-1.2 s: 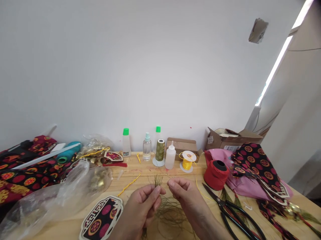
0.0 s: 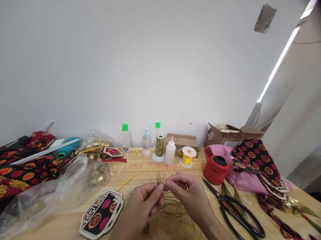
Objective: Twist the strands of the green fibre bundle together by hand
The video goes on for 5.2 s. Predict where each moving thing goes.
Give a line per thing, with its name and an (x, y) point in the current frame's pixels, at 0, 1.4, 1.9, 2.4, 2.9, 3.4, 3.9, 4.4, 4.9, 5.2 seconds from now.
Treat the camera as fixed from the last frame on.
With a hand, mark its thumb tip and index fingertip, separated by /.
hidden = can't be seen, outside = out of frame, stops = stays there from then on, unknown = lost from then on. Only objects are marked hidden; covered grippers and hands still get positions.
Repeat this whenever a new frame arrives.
green fibre bundle: (160, 182) (162, 184) (161, 184) (162, 185) (164, 187) stops
left hand: (165, 184)/(162, 204) (167, 187)/(164, 207) (167, 186)/(163, 205) (168, 186)/(164, 206) (168, 190)/(165, 210) stops
right hand: (167, 183)/(165, 188) (170, 178)/(171, 183) (172, 182)/(165, 185) (168, 185)/(165, 187) (167, 185)/(167, 193) (173, 175)/(172, 180) (170, 184)/(167, 190) (172, 188)/(169, 191) (172, 180)/(173, 185) (175, 174)/(176, 182)

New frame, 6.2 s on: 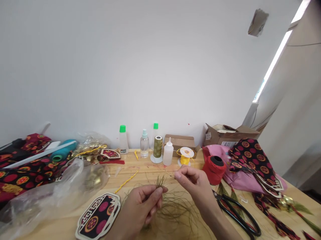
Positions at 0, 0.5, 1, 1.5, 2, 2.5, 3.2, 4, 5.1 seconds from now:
green fibre bundle: (159, 185) (162, 188) (163, 190) (163, 189) (163, 190) (163, 192) (163, 189) (162, 192) (162, 186)
left hand: (165, 187)/(163, 204) (166, 189)/(161, 209) (167, 192)/(163, 212) (167, 191)/(165, 208) (166, 191)/(163, 210) (167, 193)/(164, 212) (166, 190)/(163, 209) (166, 192)/(164, 211) (165, 190)/(161, 209)
right hand: (174, 174)/(175, 183) (168, 189)/(163, 186) (167, 190)/(165, 195) (172, 176)/(171, 178) (165, 186)/(162, 186) (166, 188)/(165, 193) (167, 185)/(163, 185) (164, 190)/(162, 186) (164, 184)/(161, 197)

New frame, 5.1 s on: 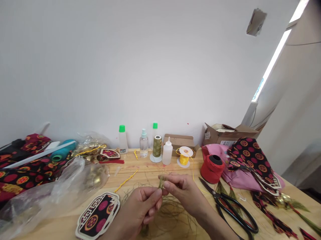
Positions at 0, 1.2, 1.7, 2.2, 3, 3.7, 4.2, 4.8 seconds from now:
green fibre bundle: (160, 185) (159, 196) (156, 180) (154, 178) (149, 178) (163, 190) (161, 187) (164, 190)
left hand: (164, 189)/(160, 208) (163, 185)/(166, 203) (158, 183)/(162, 187) (156, 182)/(160, 182) (151, 179)/(154, 185) (165, 190)/(168, 200) (162, 188)/(165, 199) (164, 190)/(167, 201)
right hand: (163, 183)/(159, 195) (163, 188)/(163, 193) (169, 171)/(162, 175) (149, 196)/(151, 222) unknown

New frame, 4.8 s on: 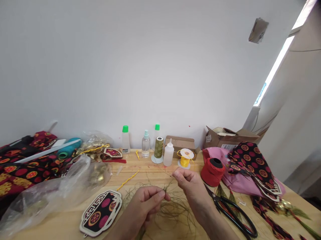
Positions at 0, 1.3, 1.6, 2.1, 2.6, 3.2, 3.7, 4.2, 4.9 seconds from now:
green fibre bundle: (165, 189) (146, 192) (152, 182) (157, 181) (161, 187) (140, 193) (146, 195) (154, 179) (158, 182)
left hand: (165, 190)/(168, 200) (152, 177)/(158, 181) (156, 179)/(158, 192) (159, 182)/(163, 190) (162, 188)/(166, 196) (151, 175)/(153, 179) (154, 178)/(163, 181) (157, 180)/(156, 194) (159, 181)/(159, 193)
right hand: (175, 172)/(175, 181) (153, 175)/(152, 183) (155, 175)/(154, 186) (166, 169)/(159, 175) (165, 173)/(165, 181) (208, 174)/(211, 191) (156, 173)/(154, 180) (163, 172)/(157, 178) (162, 173)/(157, 181)

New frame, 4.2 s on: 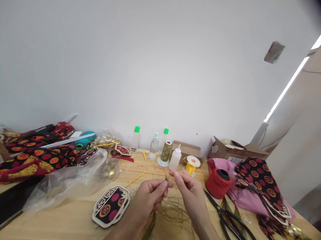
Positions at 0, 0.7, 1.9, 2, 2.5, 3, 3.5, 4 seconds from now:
green fibre bundle: (166, 180) (170, 184) (171, 186) (171, 186) (171, 185) (149, 209) (156, 197) (156, 208)
left hand: (169, 182)/(168, 195) (170, 183)/(170, 195) (171, 187)/(175, 193) (171, 186)/(174, 193) (171, 186)/(175, 194) (163, 176)/(164, 182) (165, 176)/(172, 179) (165, 178)/(163, 194)
right hand: (174, 174)/(168, 179) (175, 175)/(168, 183) (174, 179)/(172, 186) (175, 177)/(172, 183) (181, 173)/(179, 180) (225, 197)/(228, 216) (167, 176)/(164, 181) (169, 176)/(165, 180)

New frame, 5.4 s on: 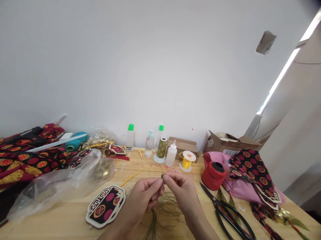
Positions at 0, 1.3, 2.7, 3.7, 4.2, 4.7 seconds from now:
green fibre bundle: (155, 209) (150, 210) (149, 212) (150, 212) (150, 215) (151, 213)
left hand: (163, 179)/(162, 195) (161, 178)/(155, 195) (161, 178)/(156, 194) (162, 178)/(163, 190) (164, 180)/(160, 197) (163, 179)/(158, 196)
right hand: (164, 176)/(161, 182) (166, 178)/(162, 178) (167, 175)/(163, 181) (169, 172)/(168, 175) (164, 178)/(161, 187) (166, 175)/(160, 181)

